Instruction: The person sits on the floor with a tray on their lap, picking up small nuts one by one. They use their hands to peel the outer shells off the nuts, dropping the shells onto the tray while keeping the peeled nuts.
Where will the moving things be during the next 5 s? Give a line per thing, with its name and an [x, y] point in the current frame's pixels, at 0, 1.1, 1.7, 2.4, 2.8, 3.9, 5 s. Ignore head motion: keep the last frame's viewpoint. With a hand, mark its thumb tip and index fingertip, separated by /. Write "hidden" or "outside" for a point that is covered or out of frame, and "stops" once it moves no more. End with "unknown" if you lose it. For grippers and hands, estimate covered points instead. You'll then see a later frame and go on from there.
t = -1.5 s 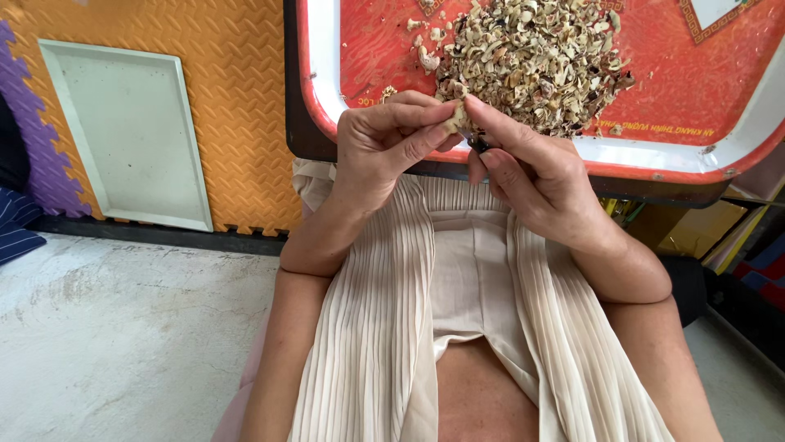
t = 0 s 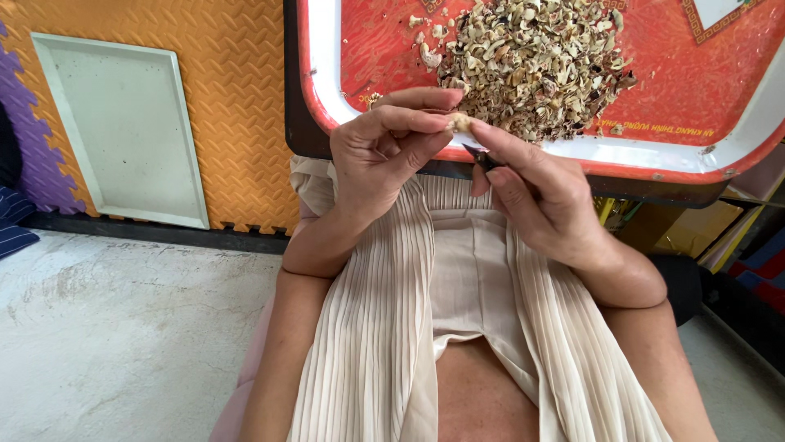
small black-handled peeling knife: [487, 161] hidden [474, 143] [486, 138] [493, 134] [473, 173] [481, 159]
cashew nut: [460, 122] [451, 124] [460, 116] [450, 110] [457, 106] [443, 154] [454, 136]
left hand: [443, 138]/[439, 129] [446, 137]/[431, 119] [438, 126]/[438, 105] [438, 114]/[438, 91] [448, 130]/[436, 90] [439, 168]/[429, 137] [452, 159]/[435, 118]
right hand: [496, 170]/[479, 124] [488, 139]/[468, 115] [484, 153]/[486, 87] [483, 136]/[461, 103] [502, 142]/[499, 93] [494, 175]/[457, 148] [487, 168]/[473, 121]

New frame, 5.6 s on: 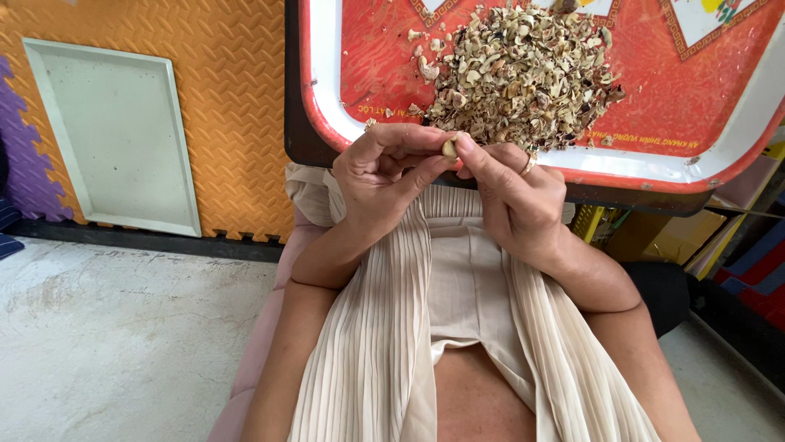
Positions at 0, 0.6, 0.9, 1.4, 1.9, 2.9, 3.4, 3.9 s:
small black-handled peeling knife: [479, 164] [478, 163] [483, 164] [479, 165] [505, 132] hidden [699, 3] [634, 24]
cashew nut: [450, 149] [457, 148] [460, 150] [460, 137] [460, 136] hidden hidden hidden
left hand: [448, 165]/[434, 135] [459, 167]/[447, 146] [460, 170]/[444, 153] [454, 159]/[442, 135] [456, 157]/[440, 148] [409, 58]/[401, 13] unknown
right hand: [473, 160]/[452, 139] [486, 175]/[476, 132] [488, 169]/[474, 135] [485, 177]/[475, 131] [512, 141]/[511, 92] unknown

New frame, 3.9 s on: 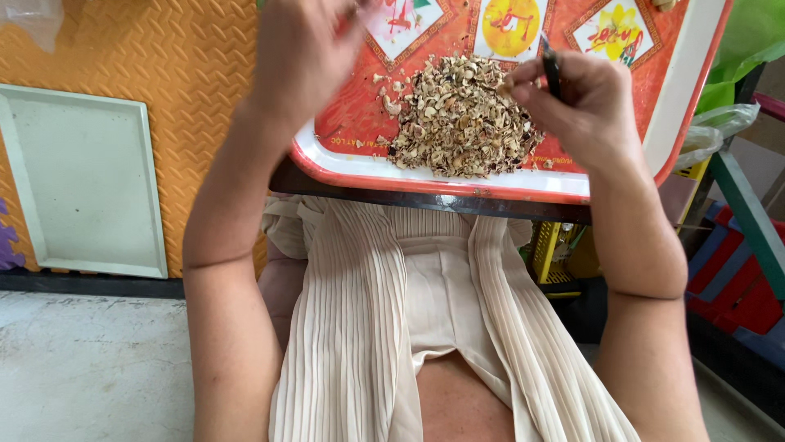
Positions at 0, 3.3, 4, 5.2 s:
small black-handled peeling knife: [552, 74] [501, 151] [452, 190] [454, 217]
cashew nut: hidden [374, 44] [426, 169] [430, 204]
right hand: [511, 91]/[513, 81] [461, 163]/[459, 125] [462, 200]/[447, 157] [463, 224]/[451, 192]

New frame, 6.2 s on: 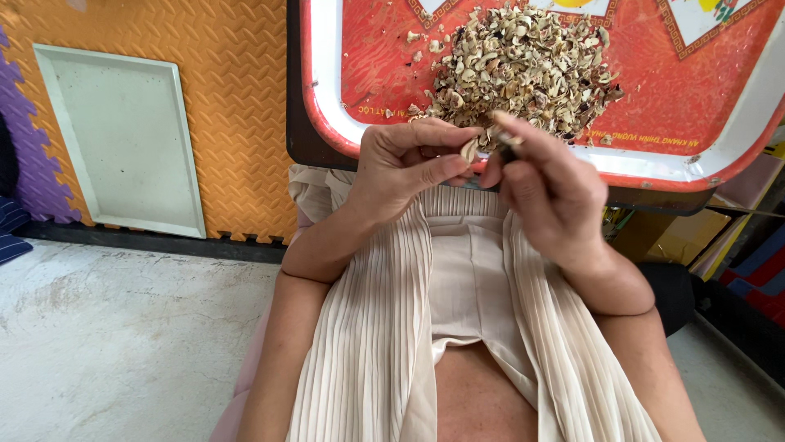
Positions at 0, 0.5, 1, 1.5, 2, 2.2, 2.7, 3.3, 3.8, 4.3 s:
small black-handled peeling knife: [509, 152] [498, 180] [496, 177] [496, 187] [511, 196] [505, 191] hidden hidden hidden [510, 179]
cashew nut: [470, 150] [475, 146] [471, 156] [473, 169] [486, 167] [486, 162] [483, 161] [482, 162] [485, 158] [462, 142]
left hand: [467, 165]/[469, 135] [465, 160]/[460, 135] [455, 173]/[443, 167] [459, 176]/[457, 184] [470, 166]/[479, 159] [467, 162]/[469, 147] [474, 179]/[473, 149] [475, 174]/[479, 149] [480, 167]/[476, 153] [450, 144]/[456, 137]
right hand: [510, 162]/[500, 114] [505, 188]/[496, 136] [504, 186]/[485, 147] [501, 186]/[485, 155] [517, 186]/[502, 159] [514, 183]/[504, 155] [494, 183]/[489, 150] [495, 182]/[491, 152] [492, 176]/[491, 143] [513, 164]/[499, 127]

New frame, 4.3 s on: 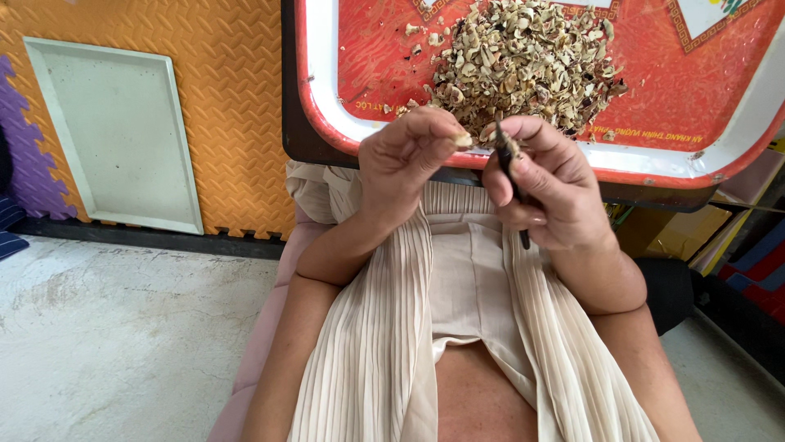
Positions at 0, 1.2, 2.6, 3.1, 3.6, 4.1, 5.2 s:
small black-handled peeling knife: [512, 178] [520, 170] hidden hidden [664, 60] [501, 159] hidden
cashew nut: hidden hidden hidden hidden outside [467, 135] [463, 156]
left hand: [451, 142]/[457, 135] [460, 141]/[470, 134] [402, 104]/[411, 111] outside outside [458, 148]/[471, 106] [454, 180]/[458, 141]

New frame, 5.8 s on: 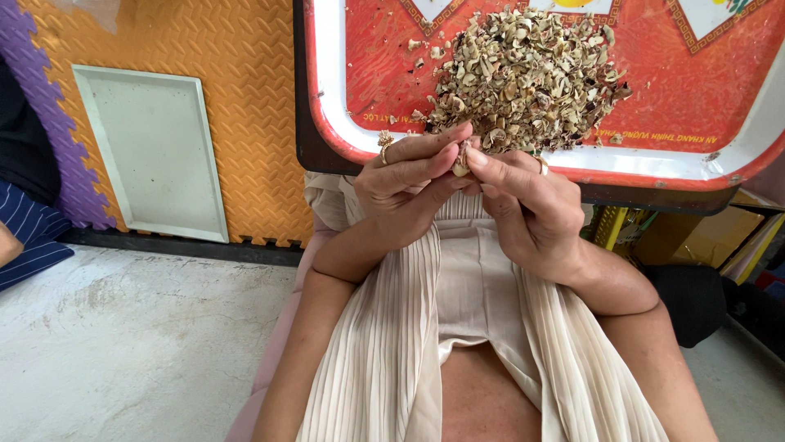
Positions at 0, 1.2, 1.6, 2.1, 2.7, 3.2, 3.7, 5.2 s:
small black-handled peeling knife: hidden hidden [499, 157] [488, 151] [478, 146] [479, 140] hidden [501, 153]
cashew nut: [462, 161] [468, 141] [456, 115] [461, 121] [460, 121] [459, 119] [458, 109] [471, 128]
left hand: [472, 184]/[457, 155] [478, 163]/[461, 138] [442, 131]/[444, 102] [442, 126]/[453, 104] [446, 124]/[455, 111] [447, 129]/[448, 108] [448, 117]/[450, 106] [449, 136]/[459, 118]
right hand: [484, 180]/[462, 150] [490, 165]/[480, 131] [502, 144]/[491, 95] [497, 157]/[482, 116] [497, 150]/[478, 118] [489, 148]/[479, 112] [484, 133]/[464, 103] [511, 158]/[497, 115]

